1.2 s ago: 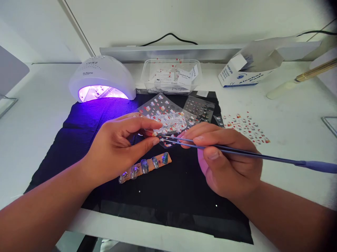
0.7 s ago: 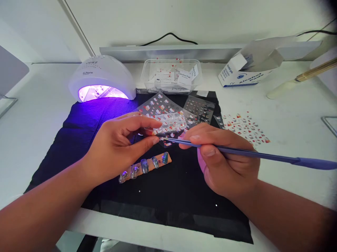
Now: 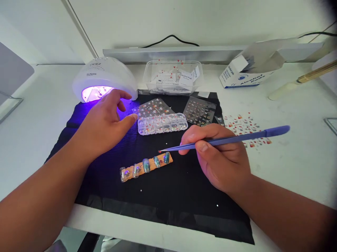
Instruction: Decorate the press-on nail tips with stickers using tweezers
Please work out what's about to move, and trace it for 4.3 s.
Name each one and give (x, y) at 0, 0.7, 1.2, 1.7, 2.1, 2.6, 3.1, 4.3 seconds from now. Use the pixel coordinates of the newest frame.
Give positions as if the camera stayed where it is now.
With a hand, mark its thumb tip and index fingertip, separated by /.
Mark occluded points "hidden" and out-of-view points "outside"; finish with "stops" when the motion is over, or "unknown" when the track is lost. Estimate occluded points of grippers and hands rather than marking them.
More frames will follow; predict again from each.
blue tweezers: (226, 141) (214, 140) (213, 141) (208, 137) (206, 137) stops
wooden strip with press-on nail tips: (146, 167) (150, 165) (152, 163) stops
left hand: (134, 117)/(134, 102) (143, 168)/(143, 167) (148, 166)/(149, 163) (156, 169)/(154, 162) (155, 169)/(152, 164) stops
right hand: (196, 142)/(190, 142) (188, 145)/(181, 147) (184, 145)/(178, 149) (181, 142)/(177, 145) stops

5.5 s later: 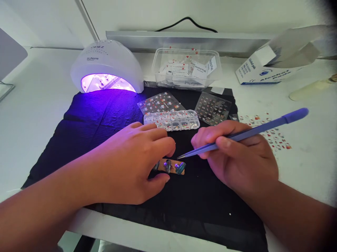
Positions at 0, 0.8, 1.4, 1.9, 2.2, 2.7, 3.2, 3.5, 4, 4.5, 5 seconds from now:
blue tweezers: (242, 136) (242, 127) (240, 126) (240, 127) (241, 127) (238, 127) (242, 127) (242, 126) (241, 126) (236, 122) (252, 126)
left hand: (163, 169)/(165, 163) (162, 171)/(168, 171) (158, 172)/(166, 176) (159, 165)/(159, 172) (160, 166)/(160, 173) (156, 165)/(164, 150) (144, 163)/(147, 163) (149, 162)/(152, 163) (141, 111)/(138, 112) (141, 111)/(141, 104) (140, 110)/(140, 101)
right hand: (213, 134)/(208, 139) (226, 122)/(222, 127) (225, 120)/(222, 125) (223, 122)/(220, 127) (221, 123)/(220, 128) (218, 121)/(217, 128) (222, 120)/(221, 127) (223, 119)/(221, 127) (225, 118)/(220, 126) (216, 115)/(211, 121) (220, 121)/(204, 123)

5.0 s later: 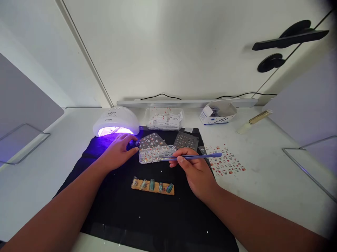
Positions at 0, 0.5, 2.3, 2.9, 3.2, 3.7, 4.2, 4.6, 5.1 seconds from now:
blue tweezers: (194, 157) (196, 162) hidden (194, 158) (192, 158) (193, 156) (199, 166) stops
clear sticker sheet with white and red cartoons: (152, 145) (153, 145) (155, 157) (156, 156) (157, 159) (159, 156) (156, 160) (155, 160) (157, 157)
left hand: (138, 147)/(138, 140) (134, 157)/(148, 141) (145, 154)/(144, 157) (147, 159)/(144, 164) (148, 160)/(144, 167) (150, 167)/(149, 159) (143, 153)/(145, 135) (148, 162)/(147, 148) (150, 167)/(150, 157)

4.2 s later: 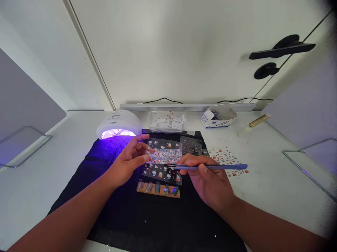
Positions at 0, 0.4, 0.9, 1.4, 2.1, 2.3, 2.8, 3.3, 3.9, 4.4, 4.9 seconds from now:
blue tweezers: (206, 167) (207, 169) (208, 168) (211, 176) (213, 182) (215, 182) (215, 182) (213, 181) stops
left hand: (149, 155)/(150, 137) (154, 164)/(153, 150) (155, 168)/(155, 159) (158, 170)/(159, 161) (162, 171)/(163, 164) (161, 172)/(164, 162) (161, 171)/(165, 162) (160, 171)/(164, 164) stops
right hand: (200, 164)/(190, 164) (198, 166)/(189, 166) (198, 164)/(187, 164) (198, 173)/(186, 171) (198, 180)/(185, 176) (199, 178)/(186, 174) (197, 178)/(188, 175) (195, 178)/(185, 174) (193, 179)/(183, 173) stops

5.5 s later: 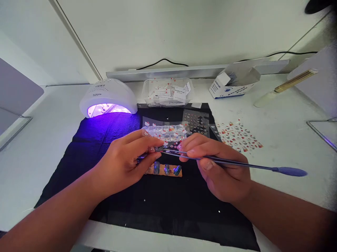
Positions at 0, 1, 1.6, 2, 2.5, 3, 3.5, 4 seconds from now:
blue tweezers: (232, 162) (232, 161) (234, 162) (233, 155) (238, 164) (228, 160) (219, 159) (217, 161)
clear sticker sheet with white and red cartoons: (165, 137) (165, 137) (166, 137) (164, 139) (164, 144) (166, 147) (165, 143) (164, 141)
left hand: (158, 152)/(162, 145) (157, 152)/(163, 148) (157, 152)/(162, 148) (159, 150)/(162, 144) (163, 157)/(166, 144) (165, 157)/(165, 141) (161, 154)/(166, 145) (158, 151)/(163, 149)
right hand: (200, 161)/(188, 155) (201, 161)/(187, 158) (202, 162)/(189, 159) (209, 153)/(197, 151) (212, 164)/(196, 158) (213, 159)/(200, 154) (208, 157)/(195, 154) (202, 162)/(190, 154)

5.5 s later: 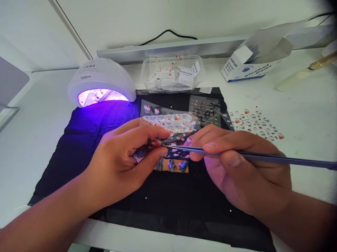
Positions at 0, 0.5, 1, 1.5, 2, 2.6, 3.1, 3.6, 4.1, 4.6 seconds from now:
blue tweezers: (253, 157) (259, 152) (257, 144) (253, 143) (251, 143) (253, 145) (248, 140) (236, 136) (228, 134) (226, 132)
clear sticker sheet with white and red cartoons: (170, 132) (158, 122) (154, 122) (151, 122) stops
wooden strip with press-on nail tips: (161, 165) (161, 165) (161, 165) (161, 165) (161, 169) (167, 159) (167, 160) (168, 158) (169, 158) (171, 157)
left hand: (161, 147)/(169, 137) (155, 131)/(153, 117) (132, 130)/(141, 120) (122, 168)/(127, 157) (134, 169)/(130, 164) (143, 162)/(139, 159) (145, 162)/(140, 158) (155, 165)/(156, 145) (166, 164)/(165, 148) (166, 161)/(167, 150)
right hand: (222, 155)/(206, 151) (221, 145)/(208, 146) (214, 137)/(204, 141) (211, 136)/(204, 139) (211, 137)/(202, 140) (207, 139)/(207, 140) (204, 139)/(211, 141) (195, 138)/(204, 139) (196, 139)/(200, 136) (194, 138)/(199, 136)

